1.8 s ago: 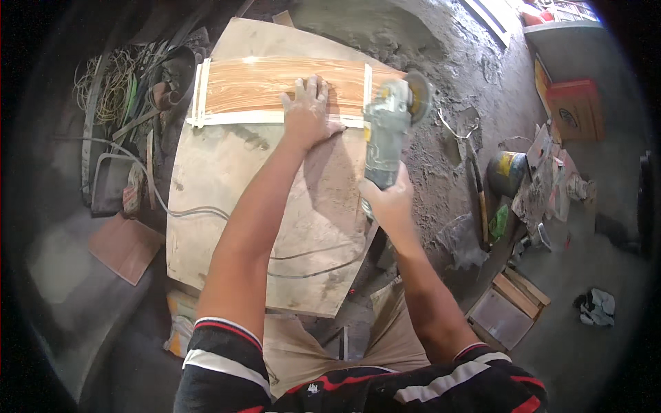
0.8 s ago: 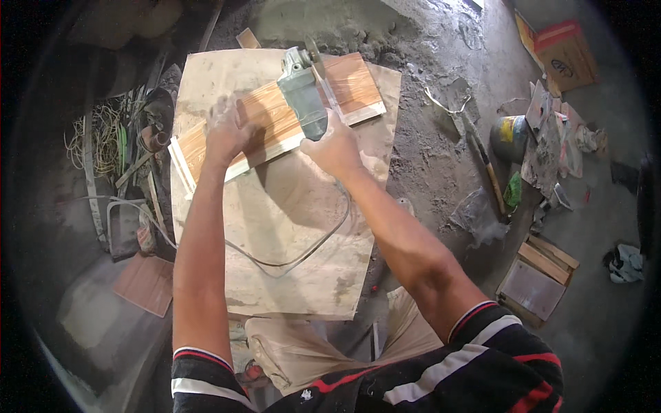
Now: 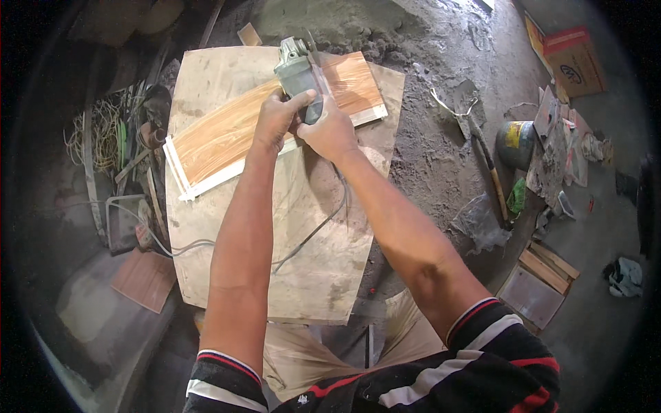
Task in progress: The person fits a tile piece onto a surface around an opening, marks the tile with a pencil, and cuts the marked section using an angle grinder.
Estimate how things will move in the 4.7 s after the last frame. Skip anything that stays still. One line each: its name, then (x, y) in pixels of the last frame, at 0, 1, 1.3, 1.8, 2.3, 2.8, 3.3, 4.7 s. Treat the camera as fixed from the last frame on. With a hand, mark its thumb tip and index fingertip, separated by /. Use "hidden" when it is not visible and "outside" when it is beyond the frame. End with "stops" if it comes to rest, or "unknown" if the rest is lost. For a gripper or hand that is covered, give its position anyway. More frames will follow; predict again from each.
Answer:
grey-green angle grinder: (299, 78) (293, 99) (278, 108) (278, 116) (273, 137) (268, 133) (255, 158) (276, 132)
wood-grain tile with white tape: (273, 120) (268, 130) (268, 146) (270, 159) (264, 165) stops
left hand: (312, 92)/(304, 93) (259, 130)/(233, 110) (252, 151)/(228, 132) (247, 174)/(227, 155) (250, 165)/(254, 159) (291, 155)/(286, 148) (273, 176)/(271, 161) (291, 146)/(290, 145)
right hand: (300, 126)/(323, 101) (297, 150)/(314, 121) (288, 160)/(303, 130) (289, 168)/(302, 136) (292, 182)/(301, 157) (282, 184)/(297, 151) (281, 202)/(291, 167) (292, 178)/(307, 152)

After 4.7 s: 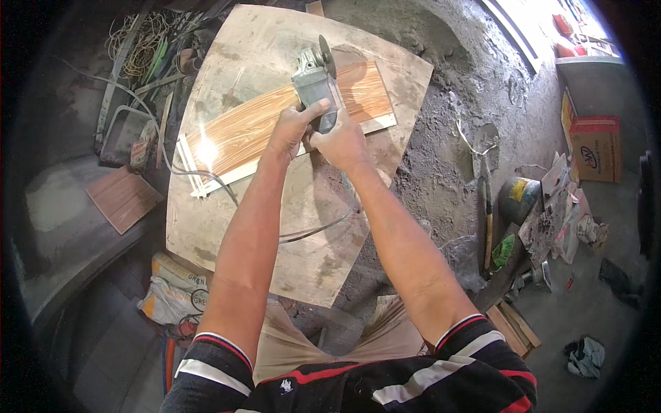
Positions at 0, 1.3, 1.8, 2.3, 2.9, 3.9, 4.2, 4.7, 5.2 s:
grey-green angle grinder: (315, 88) (314, 90) (316, 93) (316, 94) (320, 99) (319, 106) (321, 108) (324, 112) (323, 115)
right hand: (313, 132)/(334, 117) (314, 135)/(335, 116) (315, 139)/(337, 121) (316, 141)/(338, 120) (321, 143)/(341, 122) (320, 154)/(344, 132) (321, 156)/(344, 134) (322, 160)/(346, 134) (323, 162)/(346, 135)

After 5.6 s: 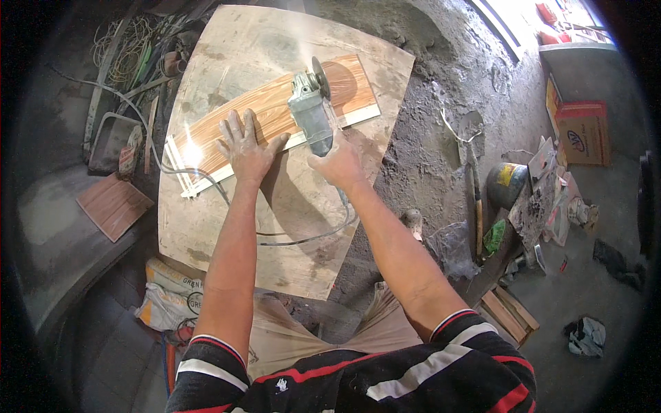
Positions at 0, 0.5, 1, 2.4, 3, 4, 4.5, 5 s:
grey-green angle grinder: (310, 112) (312, 115) (314, 117) (316, 124) (318, 128) (319, 130) (301, 119) (288, 121)
wood-grain tile with white tape: (272, 119) (272, 119) (273, 119) hidden (272, 120) (272, 120) (256, 121) (234, 134)
right hand: (311, 156)/(329, 134) (312, 160)/(331, 136) (314, 162)/(331, 137) (317, 169)/(334, 143) (319, 172)/(335, 147) (320, 175)/(335, 149) (296, 170)/(318, 133) (280, 186)/(295, 159)

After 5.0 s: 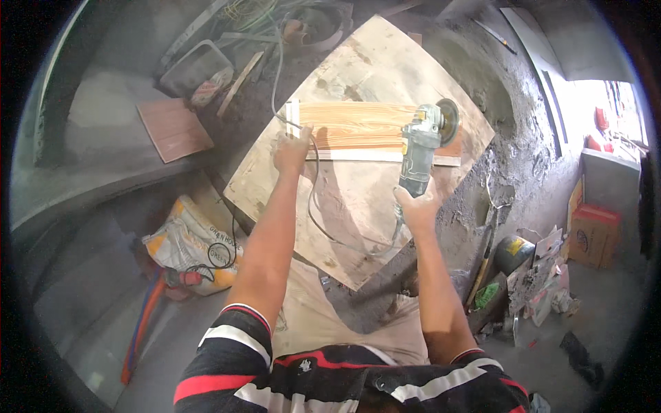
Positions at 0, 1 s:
grey-green angle grinder: (421, 147) (391, 146)
grey power cord: (308, 134) (279, 164)
left hand: (310, 129)/(282, 134) (286, 165)/(276, 164)
right hand: (398, 188)/(412, 174) (370, 189)/(382, 177)

